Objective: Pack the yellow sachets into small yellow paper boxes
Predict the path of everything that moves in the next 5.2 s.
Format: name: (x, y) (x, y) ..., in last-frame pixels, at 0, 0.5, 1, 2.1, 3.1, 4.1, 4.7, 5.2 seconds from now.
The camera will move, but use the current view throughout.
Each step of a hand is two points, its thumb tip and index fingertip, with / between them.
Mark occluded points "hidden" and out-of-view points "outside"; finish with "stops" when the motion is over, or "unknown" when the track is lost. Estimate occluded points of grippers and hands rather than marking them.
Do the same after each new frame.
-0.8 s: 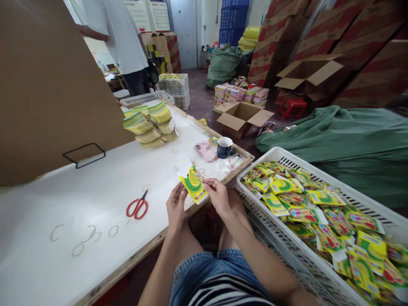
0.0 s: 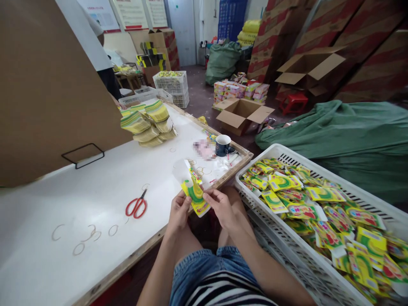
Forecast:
small yellow paper box: (196, 196) (198, 196) (206, 214) (211, 218) hidden (290, 196) stops
small yellow paper box: hidden hidden (189, 179) (189, 179) (190, 176) (201, 182) (201, 202) (202, 204)
left hand: (192, 198)/(196, 192) (198, 199)/(182, 184) (203, 215)/(198, 194) (209, 218)/(205, 199) (202, 195)/(198, 181) (193, 199)/(193, 190) (198, 203)/(205, 192) (198, 199)/(201, 197)
right hand: (202, 196)/(201, 195) (204, 200)/(205, 199) (211, 205)/(206, 193) (212, 210)/(210, 198) (269, 183)/(274, 177) (210, 190)/(210, 186) (205, 205)/(205, 201) (206, 205)/(208, 210)

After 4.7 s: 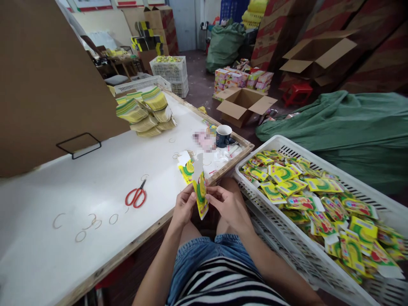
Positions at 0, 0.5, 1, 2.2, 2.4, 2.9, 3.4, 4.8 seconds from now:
small yellow paper box: (200, 192) (201, 194) (207, 204) (211, 208) (212, 207) (221, 208) (283, 172) (283, 172)
small yellow paper box: (186, 168) (186, 168) (186, 168) (186, 168) (186, 168) (186, 168) (191, 168) (206, 198)
left hand: (197, 193)/(204, 182) (197, 189)/(200, 188) (207, 206)/(203, 186) (210, 207)/(208, 191) (211, 207)/(208, 191) (219, 206)/(217, 191) (194, 182)/(195, 174) (201, 203)/(210, 199)
right hand: (205, 195)/(204, 191) (205, 195)/(207, 199) (213, 199)/(210, 185) (214, 201)/(212, 190) (214, 201)/(213, 190) (222, 196)/(221, 193) (236, 189)/(235, 187) (213, 201)/(212, 197)

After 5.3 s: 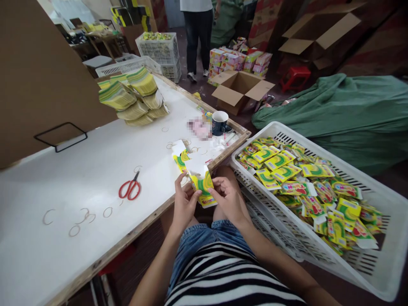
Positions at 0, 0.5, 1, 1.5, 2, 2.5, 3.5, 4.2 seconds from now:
small yellow paper box: (203, 187) (208, 203) (207, 197) (209, 199) (214, 197) (261, 169) stops
left hand: (202, 190)/(188, 173) (205, 202)/(202, 189) (205, 197)/(204, 183) (209, 198)/(207, 183) (211, 192)/(208, 177) (185, 174)/(188, 168) (182, 175)/(187, 173) (181, 173)/(185, 172)
right hand: (208, 189)/(211, 182) (213, 189)/(211, 189) (215, 186)/(210, 178) (210, 195)/(208, 182) (218, 185)/(217, 178) (230, 178)/(229, 177) (215, 185)/(212, 187) (213, 189)/(210, 190)

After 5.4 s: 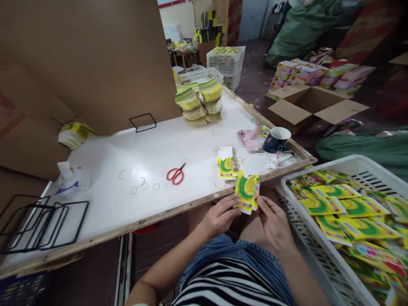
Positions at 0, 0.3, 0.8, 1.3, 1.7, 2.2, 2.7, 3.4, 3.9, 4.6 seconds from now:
small yellow paper box: (247, 190) (241, 200) (237, 206) (240, 197) (245, 206) (254, 223) (251, 213) (254, 211) (263, 213) (355, 201)
left hand: (237, 216)/(245, 213) (230, 204)/(233, 190) (236, 212)/(246, 202) (237, 201)/(225, 183) (240, 206)/(232, 185) (247, 217)/(242, 205) (245, 209)/(244, 195) (253, 206)/(252, 193) (261, 202)/(260, 189) (226, 171)/(223, 164)
right hand: (258, 199)/(254, 199) (250, 204)/(247, 203) (245, 209)/(244, 206) (245, 202)/(246, 206) (249, 203)/(250, 187) (256, 202)/(251, 209) (266, 197)/(258, 189) (254, 206)/(256, 193) (273, 198)/(273, 196) (264, 195)/(261, 191)

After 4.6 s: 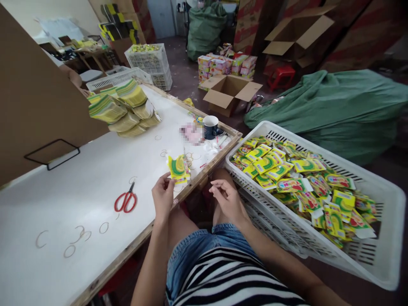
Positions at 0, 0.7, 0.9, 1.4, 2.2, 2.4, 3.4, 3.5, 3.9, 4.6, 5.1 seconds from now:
small yellow paper box: (178, 169) (209, 208) (204, 202) (206, 201) (206, 204) (207, 204) (264, 161) (264, 161) hidden hidden hidden
small yellow paper box: hidden (178, 167) (178, 167) (178, 167) (178, 167) (178, 167) (178, 167) (175, 167) (206, 181) (211, 205) (212, 194)
left hand: (175, 179)/(173, 173) (206, 204)/(216, 197) (201, 196)/(205, 190) (203, 201)/(195, 183) (206, 204)/(202, 189) (206, 204)/(203, 188) (181, 179)/(168, 170) (177, 177)/(166, 170) (199, 203)/(203, 196) (208, 208)/(214, 199) (208, 199)/(198, 186)
right hand: (212, 188)/(210, 184) (208, 195)/(210, 186) (209, 193)/(210, 183) (210, 194)/(208, 180) (208, 198)/(205, 186) (209, 198)/(207, 186) (235, 176)/(237, 174) (224, 182)/(226, 178) (204, 193)/(203, 178) (205, 198)/(208, 189) (214, 191)/(216, 187)

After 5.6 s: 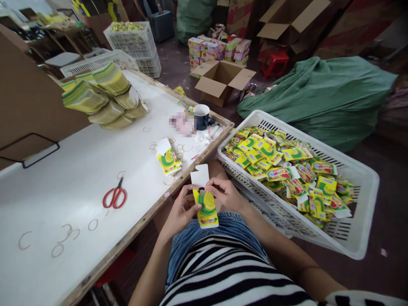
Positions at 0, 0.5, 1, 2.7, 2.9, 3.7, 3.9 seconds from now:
small yellow paper box: (205, 205) (203, 197) (202, 197) hidden hidden hidden hidden
left hand: (203, 204)/(199, 190) (201, 199)/(198, 184) (201, 197)/(198, 181) (160, 175)/(155, 168) (163, 173)/(155, 165) (170, 174)/(173, 171) (172, 175)/(174, 171)
right hand: (206, 187)/(205, 192) (206, 190)/(201, 183) (204, 192)/(201, 180) (242, 134)/(245, 131) (252, 129)/(253, 126) (193, 163)/(189, 160) (183, 166)/(183, 164)

